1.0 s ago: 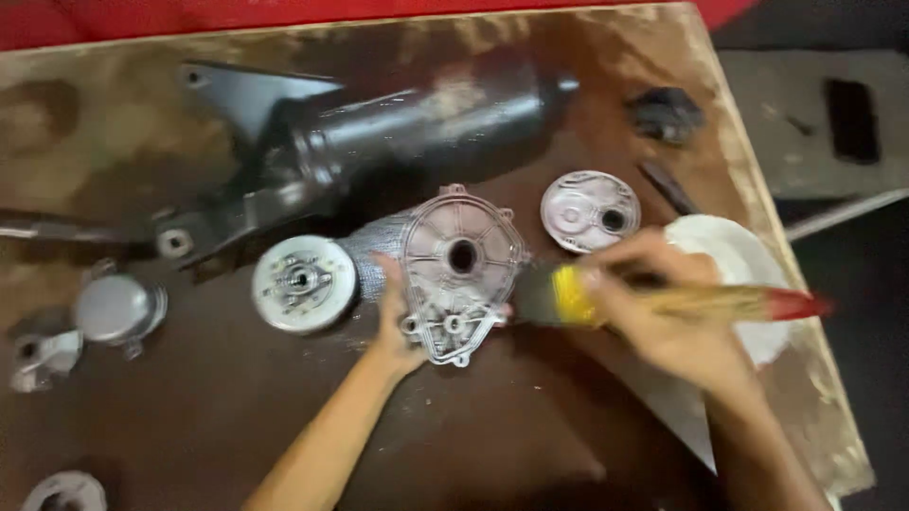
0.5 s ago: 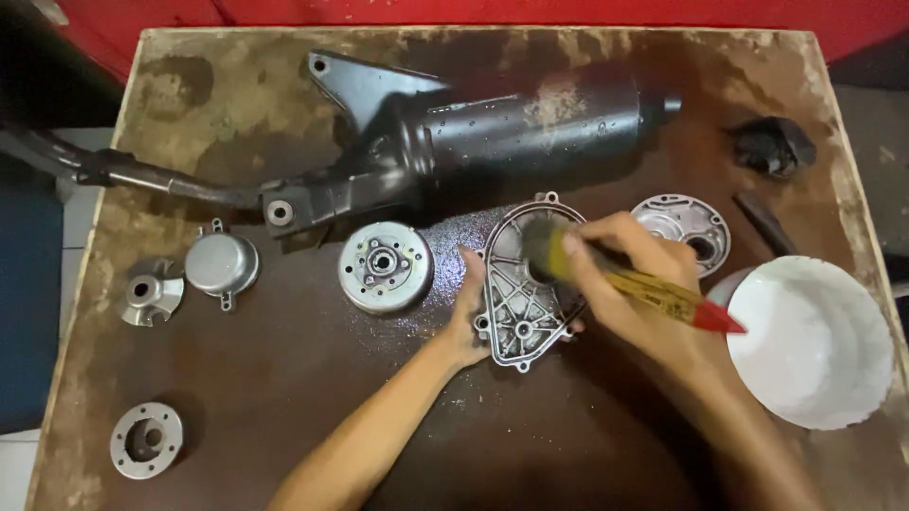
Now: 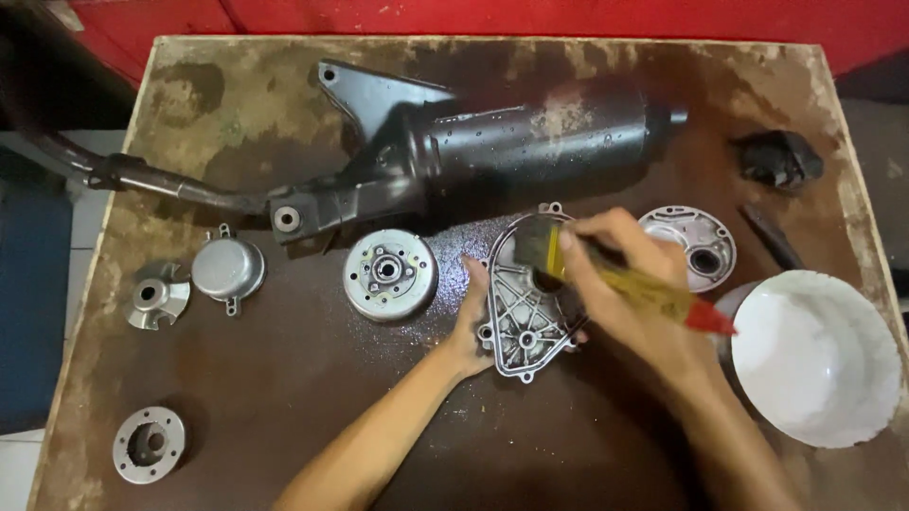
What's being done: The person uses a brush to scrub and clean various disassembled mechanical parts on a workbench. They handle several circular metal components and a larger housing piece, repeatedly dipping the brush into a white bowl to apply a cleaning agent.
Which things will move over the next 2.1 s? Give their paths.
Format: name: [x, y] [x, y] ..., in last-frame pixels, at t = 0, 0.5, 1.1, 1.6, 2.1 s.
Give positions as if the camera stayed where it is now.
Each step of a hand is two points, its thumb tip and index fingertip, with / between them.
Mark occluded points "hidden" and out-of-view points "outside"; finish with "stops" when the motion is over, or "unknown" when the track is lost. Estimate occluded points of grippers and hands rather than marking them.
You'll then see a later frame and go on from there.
silver ribbed gearbox cover: [534, 295] [535, 298] [528, 288] [527, 286] [510, 273]
paintbrush with yellow, red-tipped handle: [623, 282] [622, 290] [619, 306] [642, 304] [645, 305]
left hand: [461, 254]/[556, 244] [471, 269]/[567, 282] [452, 263]/[550, 280] [449, 266]/[557, 265] [427, 253]/[535, 243]
right hand: [553, 263]/[554, 253] [554, 264]/[557, 254] [560, 283]/[561, 268] [580, 282]/[579, 270] [574, 286]/[574, 277]

